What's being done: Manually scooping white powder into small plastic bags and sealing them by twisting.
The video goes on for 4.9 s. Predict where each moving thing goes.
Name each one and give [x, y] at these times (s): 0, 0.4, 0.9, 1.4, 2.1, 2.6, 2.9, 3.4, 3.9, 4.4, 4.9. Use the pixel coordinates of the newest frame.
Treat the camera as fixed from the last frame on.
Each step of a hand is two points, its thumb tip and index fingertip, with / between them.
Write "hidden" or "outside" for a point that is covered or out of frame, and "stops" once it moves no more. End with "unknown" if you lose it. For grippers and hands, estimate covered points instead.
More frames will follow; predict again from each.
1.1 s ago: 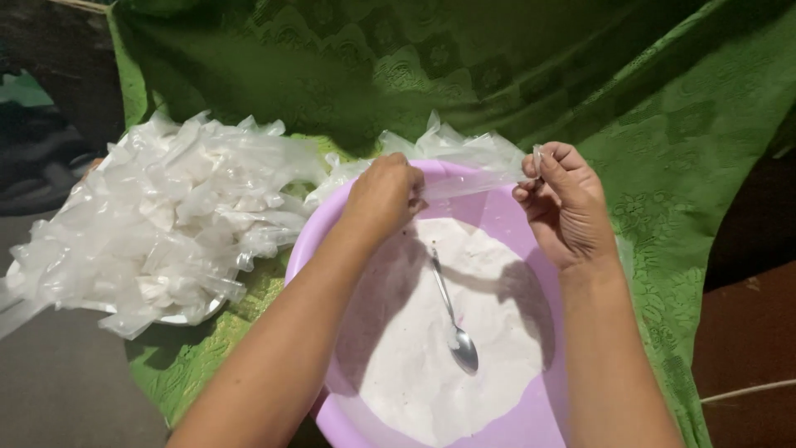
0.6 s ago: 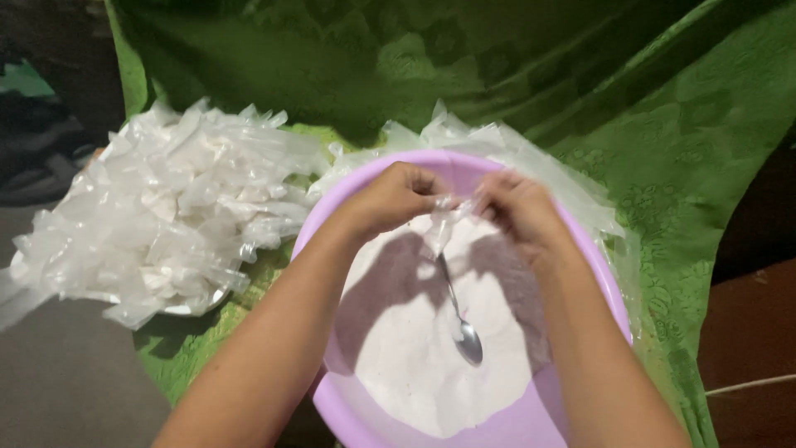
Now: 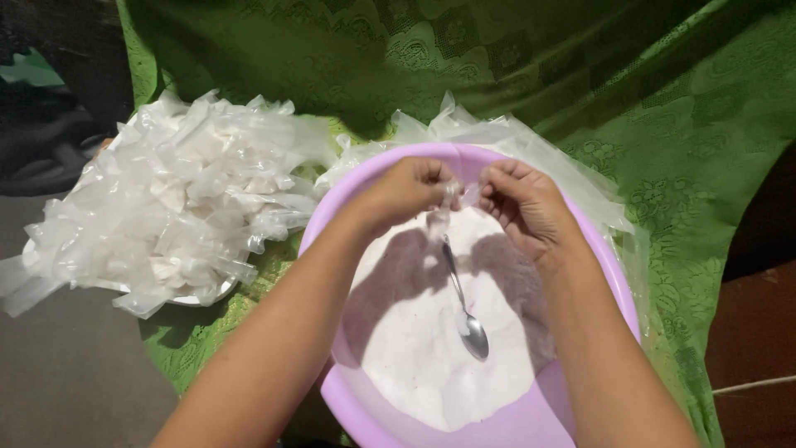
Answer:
small knotted plastic bag of powder: [448, 207] [399, 106] hidden hidden hidden hidden hidden hidden hidden hidden hidden
metal spoon: [464, 307] [464, 307] [464, 307] [464, 307] [463, 305] [478, 266] [534, 353] [508, 393] [527, 424] [536, 424] [536, 402]
small open clear plastic bag: hidden hidden hidden [463, 132] [418, 340] [429, 323] [435, 330] [463, 398] [480, 400] [475, 405] [481, 389]
left hand: [450, 197]/[459, 192] [392, 128]/[396, 112] [364, 148]/[363, 118] [471, 148]/[477, 139] [418, 332]/[431, 294] [430, 339]/[427, 284] [429, 328]/[429, 324] [476, 392]/[444, 392] [472, 394]/[477, 369] [497, 441]/[486, 374] [474, 388]/[461, 399]
right hand: [489, 173]/[492, 172] [483, 178]/[486, 173] [446, 258]/[435, 246] [448, 260]/[442, 248] [454, 258]/[457, 255] [482, 227]/[473, 230] [564, 373]/[541, 350] [504, 425]/[509, 380] [499, 407]/[483, 401] [496, 416]/[509, 427] [517, 414]/[515, 391]

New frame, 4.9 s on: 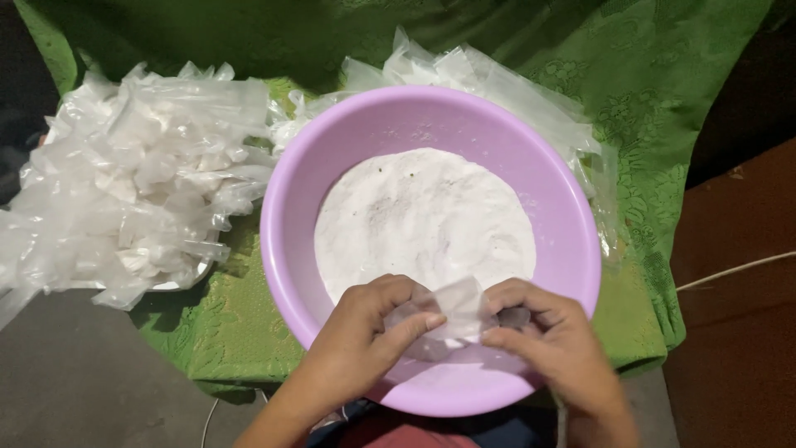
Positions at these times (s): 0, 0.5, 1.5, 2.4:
metal spoon: [504, 319] [482, 254] [552, 221] [541, 202]
small open clear plastic bag: [450, 316] [451, 306] [439, 307] [432, 296]
left hand: [440, 316]/[431, 328] [429, 301]/[442, 318] [432, 308]/[424, 315] [436, 308]/[430, 312]
right hand: [486, 332]/[483, 313] [488, 225]/[478, 243] [640, 131]/[628, 151] [619, 147]/[588, 166]

